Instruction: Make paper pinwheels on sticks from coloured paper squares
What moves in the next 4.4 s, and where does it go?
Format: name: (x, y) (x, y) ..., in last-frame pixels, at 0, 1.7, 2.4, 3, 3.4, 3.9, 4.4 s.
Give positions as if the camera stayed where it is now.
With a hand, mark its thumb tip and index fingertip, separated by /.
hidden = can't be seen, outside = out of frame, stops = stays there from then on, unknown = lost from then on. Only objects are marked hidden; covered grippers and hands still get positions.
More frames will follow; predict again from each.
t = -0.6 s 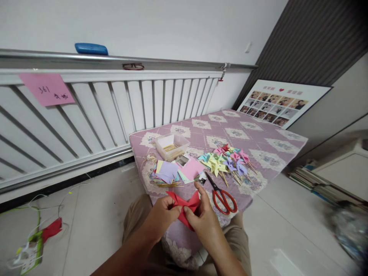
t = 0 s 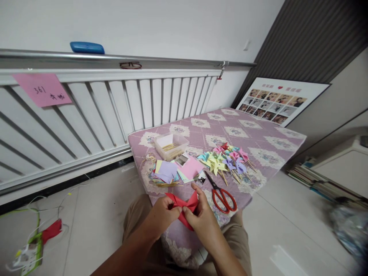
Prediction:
red paper pinwheel: (184, 208) hidden (179, 197) (181, 197) stops
right hand: (184, 206)/(191, 184) (193, 215)/(191, 208) (195, 215)/(191, 211) (204, 203)/(199, 203) (203, 180)/(204, 181) stops

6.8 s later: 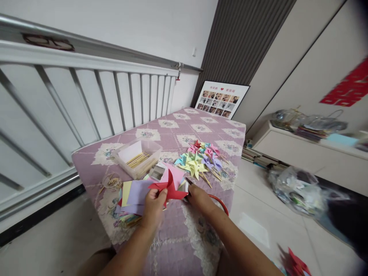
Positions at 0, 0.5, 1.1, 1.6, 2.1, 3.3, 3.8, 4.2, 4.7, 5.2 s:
red paper pinwheel: (169, 188) (162, 186) (156, 185) (156, 184) (158, 186) (172, 196) (178, 203) (179, 205) stops
left hand: (166, 188)/(167, 190) (159, 185)/(160, 188) (154, 184)/(155, 184) (154, 184)/(155, 183) (157, 186)/(157, 187) (170, 195)/(170, 198) (174, 203)/(176, 203) (175, 206)/(178, 208) (178, 208)/(180, 212) (178, 211)/(183, 212)
right hand: (188, 194)/(185, 193) (185, 195)/(184, 194) (180, 194)/(183, 193) (185, 192)/(184, 194) (181, 214)/(181, 218) (188, 223)/(191, 230) (185, 212)/(188, 222) (184, 214)/(184, 216) (184, 212)/(182, 214) (181, 214)/(180, 218)

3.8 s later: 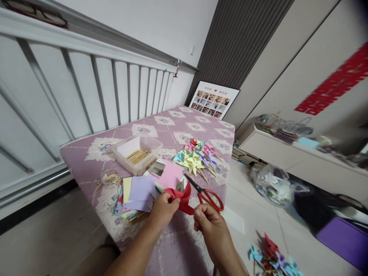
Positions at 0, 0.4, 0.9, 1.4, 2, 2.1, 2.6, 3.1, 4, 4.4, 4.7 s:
red paper pinwheel: (182, 199) (183, 201) (184, 201) (185, 202) (185, 202) (185, 202) (186, 202) (187, 204) (189, 207) stops
left hand: (178, 198)/(180, 199) (179, 201)/(182, 203) (182, 203)/(184, 207) (183, 206)/(187, 207) (183, 205)/(185, 206) (183, 206)/(186, 207) (183, 206)/(188, 207) (183, 206)/(188, 206) (183, 208)/(188, 208) stops
right hand: (194, 207)/(196, 216) (191, 209)/(190, 211) (190, 207)/(188, 208) (187, 209)/(186, 212) (188, 209)/(186, 213) (188, 209)/(187, 214) (188, 208)/(188, 214) (188, 207)/(196, 197) (188, 208)/(186, 206) stops

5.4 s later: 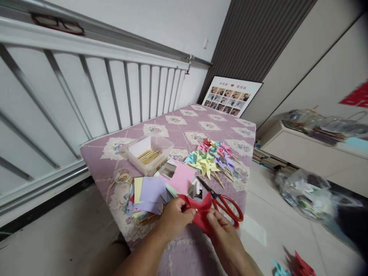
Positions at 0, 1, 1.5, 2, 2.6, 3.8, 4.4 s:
red paper pinwheel: (200, 210) (151, 176) (155, 187) outside outside outside hidden
thin wooden stick: hidden (163, 213) (185, 241) (187, 251) outside outside outside
left hand: (192, 208)/(194, 207) (151, 176)/(149, 175) (155, 187)/(151, 187) outside/(167, 272) outside unknown
right hand: (207, 211)/(201, 211) (175, 211)/(171, 214) (201, 243)/(197, 246) (191, 254)/(189, 261) outside outside unknown

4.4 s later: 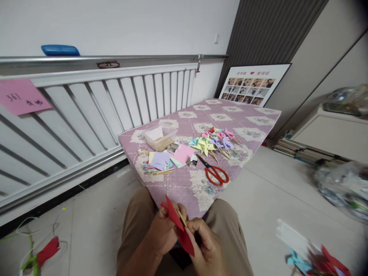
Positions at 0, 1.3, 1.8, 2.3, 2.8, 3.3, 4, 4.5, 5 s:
red paper pinwheel: (179, 225) (186, 208) (171, 194) (186, 186) (215, 174) (228, 152) (232, 136) stops
thin wooden stick: (185, 223) (191, 228) (183, 208) (194, 201) (216, 190) (231, 166) (242, 144) stops
left hand: (175, 214)/(175, 220) (187, 205)/(186, 206) unknown
right hand: (186, 230)/(185, 239) (185, 216)/(187, 224) (186, 213)/(190, 220) (200, 209)/(198, 213) (216, 196)/(214, 200) (232, 171)/(228, 174) (241, 147)/(242, 150) (242, 149)/(241, 149) (238, 152)/(237, 152)

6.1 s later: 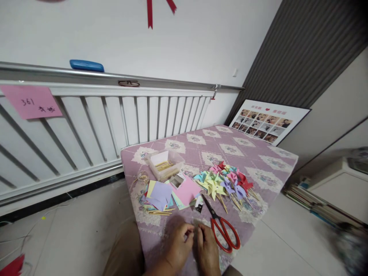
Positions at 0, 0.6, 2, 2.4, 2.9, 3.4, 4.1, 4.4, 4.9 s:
lavender paper square: (161, 194) (161, 194) (161, 194) (161, 194) (161, 194) (161, 194) (162, 187) stops
left hand: (190, 233)/(195, 230) (173, 189)/(174, 192) (127, 172)/(127, 175) (85, 190)/(76, 186) (115, 193)/(117, 182) (157, 201)/(161, 197) (156, 191)/(158, 194) (156, 189)/(156, 190) (154, 190)/(156, 191)

